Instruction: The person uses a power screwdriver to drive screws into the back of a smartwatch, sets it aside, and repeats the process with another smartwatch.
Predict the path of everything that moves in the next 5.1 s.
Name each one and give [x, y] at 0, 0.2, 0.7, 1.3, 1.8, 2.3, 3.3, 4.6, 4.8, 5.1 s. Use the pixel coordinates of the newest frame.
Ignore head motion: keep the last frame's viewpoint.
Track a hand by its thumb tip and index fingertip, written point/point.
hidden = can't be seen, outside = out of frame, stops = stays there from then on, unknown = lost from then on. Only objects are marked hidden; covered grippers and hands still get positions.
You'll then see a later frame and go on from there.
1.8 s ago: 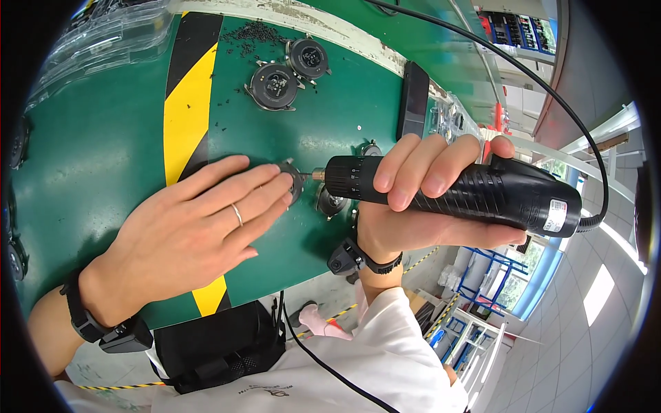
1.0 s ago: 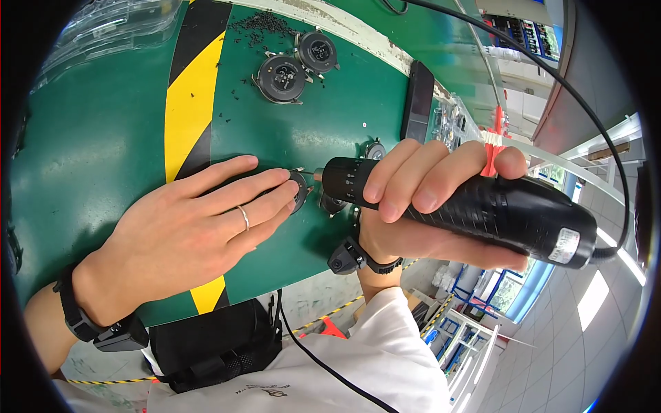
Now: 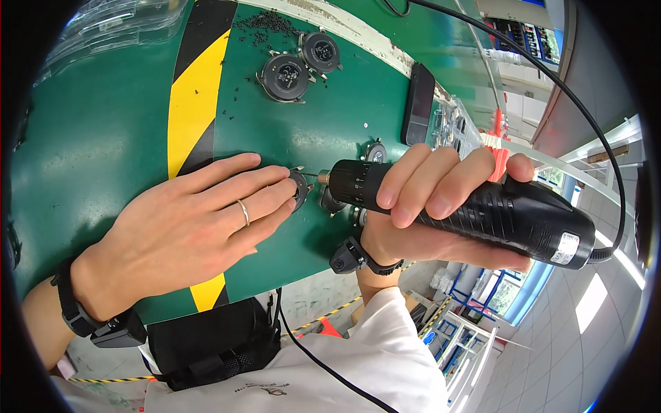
black power screwdriver: [456, 206] [457, 204] [454, 206] [440, 213] [433, 236] [441, 221] [444, 220] [445, 223] [444, 221] [440, 221]
left hand: [239, 242]/[287, 203] [239, 244]/[287, 206] [245, 230]/[280, 207] [246, 225]/[282, 205] [244, 227]/[278, 208] [242, 226]/[271, 208] [232, 221]/[278, 209] stops
right hand: [527, 277]/[536, 151] [527, 273]/[533, 151] [523, 278]/[534, 153] [508, 287]/[520, 166] [496, 320]/[496, 217] [514, 302]/[517, 199] [509, 298]/[521, 179] [511, 304]/[501, 201] [509, 299]/[507, 187] [507, 298]/[515, 186]

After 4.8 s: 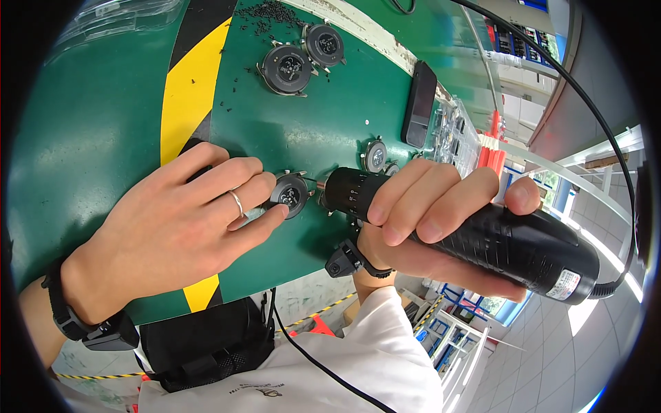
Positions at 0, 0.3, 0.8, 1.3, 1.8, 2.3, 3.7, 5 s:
black power screwdriver: [460, 227] [455, 226] [434, 244] [567, 267] [567, 237] [604, 286] [554, 204] [507, 225]
round black smartwatch: [289, 195] [291, 196] [255, 190] [339, 130] stops
round black smartwatch: hidden hidden hidden hidden hidden hidden [336, 184] [310, 186]
large round black smartwatch: hidden hidden hidden hidden hidden hidden [245, 144] [217, 160]
left hand: [230, 220]/[279, 207] [232, 222]/[278, 210] [164, 239]/[209, 222] [200, 262]/[277, 206] [287, 280]/[355, 164] unknown
right hand: [520, 308]/[531, 195] [518, 306]/[539, 194] [508, 346]/[563, 180] [576, 357]/[633, 204] [585, 297]/[609, 181] [599, 337]/[630, 209] [572, 267]/[566, 156] [554, 291]/[543, 208]

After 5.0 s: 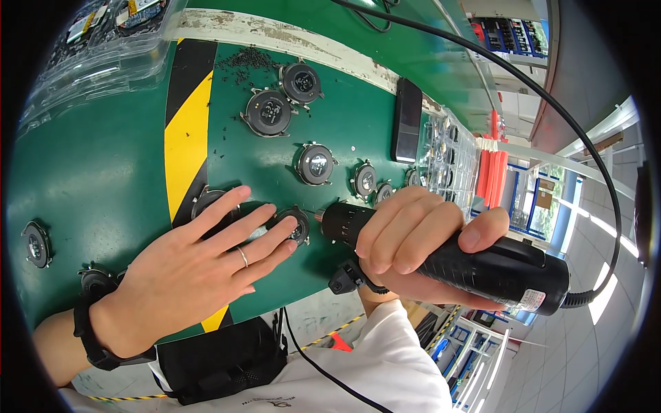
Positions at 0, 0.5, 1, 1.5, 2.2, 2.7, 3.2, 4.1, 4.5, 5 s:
black power screwdriver: [446, 253] [437, 253] [428, 257] [416, 258] [413, 266] [415, 261] [416, 258] [397, 274] [398, 280] [402, 271]
round black smartwatch: [289, 226] [279, 217] hidden hidden hidden [274, 215] [273, 217] [271, 220] stops
left hand: [240, 288]/[288, 244] [244, 288]/[278, 233] unknown
right hand: [507, 309]/[479, 235] [505, 303]/[477, 235] [489, 310]/[462, 238] [478, 304]/[447, 248] [477, 322]/[439, 257] [484, 313]/[457, 251] [490, 300]/[471, 247] [458, 325]/[419, 268] [454, 335]/[419, 282] [464, 320]/[445, 267]

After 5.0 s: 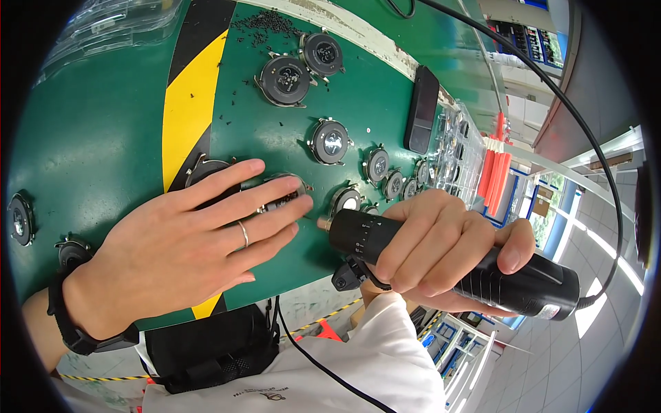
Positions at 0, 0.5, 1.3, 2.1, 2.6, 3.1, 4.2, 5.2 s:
black power screwdriver: [454, 260] [460, 243] [433, 277] [421, 290] [421, 296] [437, 267] [433, 273] [412, 285]
round black smartwatch: [284, 194] [286, 185] [282, 202] [277, 202] [276, 206] [276, 209] [275, 205] [272, 202]
left hand: [238, 277]/[293, 223] [244, 260]/[290, 175] [232, 261]/[275, 211] [232, 262]/[268, 211] unknown
right hand: [514, 318]/[509, 257] [532, 294]/[528, 228] [476, 320]/[478, 286] [423, 334]/[447, 303] [411, 335]/[445, 302] [500, 321]/[494, 272] [501, 317]/[487, 272] [473, 318]/[447, 297]

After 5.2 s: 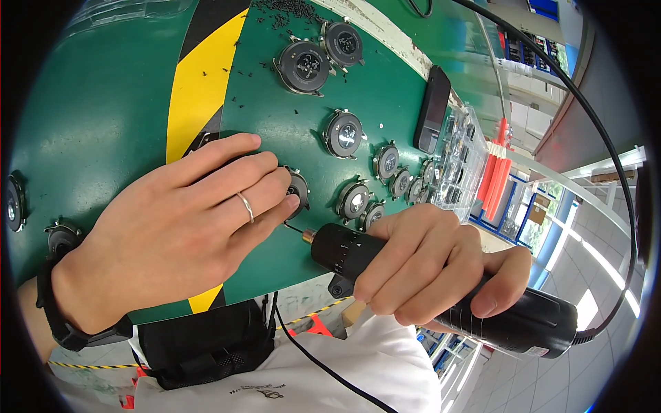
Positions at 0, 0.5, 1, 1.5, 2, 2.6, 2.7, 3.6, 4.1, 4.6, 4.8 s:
black power screwdriver: [444, 286] [431, 290] [418, 298] [406, 299] [366, 321] [371, 323] [375, 323] [357, 335] [360, 323] [362, 316] [365, 316]
round black smartwatch: [288, 191] [283, 194] [278, 197] [273, 197] [254, 209] [260, 209] [259, 208] [259, 211] [259, 212] [260, 207] [261, 207]
right hand: [501, 319]/[480, 298] [435, 333]/[481, 306] [414, 347]/[464, 318] [413, 349]/[466, 333] [399, 382]/[408, 402] [387, 379]/[415, 407] [401, 379]/[420, 404] [390, 397]/[387, 395] [394, 383]/[401, 390] [395, 382]/[391, 370] [391, 378]/[396, 363]

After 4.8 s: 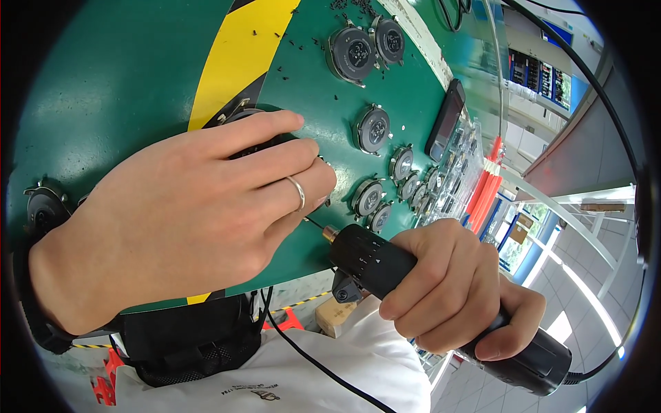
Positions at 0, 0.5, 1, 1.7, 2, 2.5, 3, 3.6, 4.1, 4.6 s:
black power screwdriver: [450, 305] [453, 301] [452, 301] [446, 303] [447, 302] [443, 301] [443, 302] [518, 273] [561, 266] [560, 241]
round black smartwatch: [314, 183] [314, 183] [314, 183] [313, 184] [313, 184] [312, 185] [311, 187] [359, 181] [492, 210] [492, 210]
large round black smartwatch: [251, 132] [251, 132] [251, 132] [251, 132] [251, 132] [251, 132] [251, 132] [251, 132] [251, 132] [340, 158]
right hand: [477, 364]/[489, 345] [468, 356]/[494, 337] [469, 355]/[497, 347] [456, 361]/[489, 345] [455, 361]/[489, 345] [450, 362]/[490, 349] [446, 364]/[486, 348] [538, 319]/[558, 301] [568, 302]/[578, 277] [580, 291]/[585, 239]

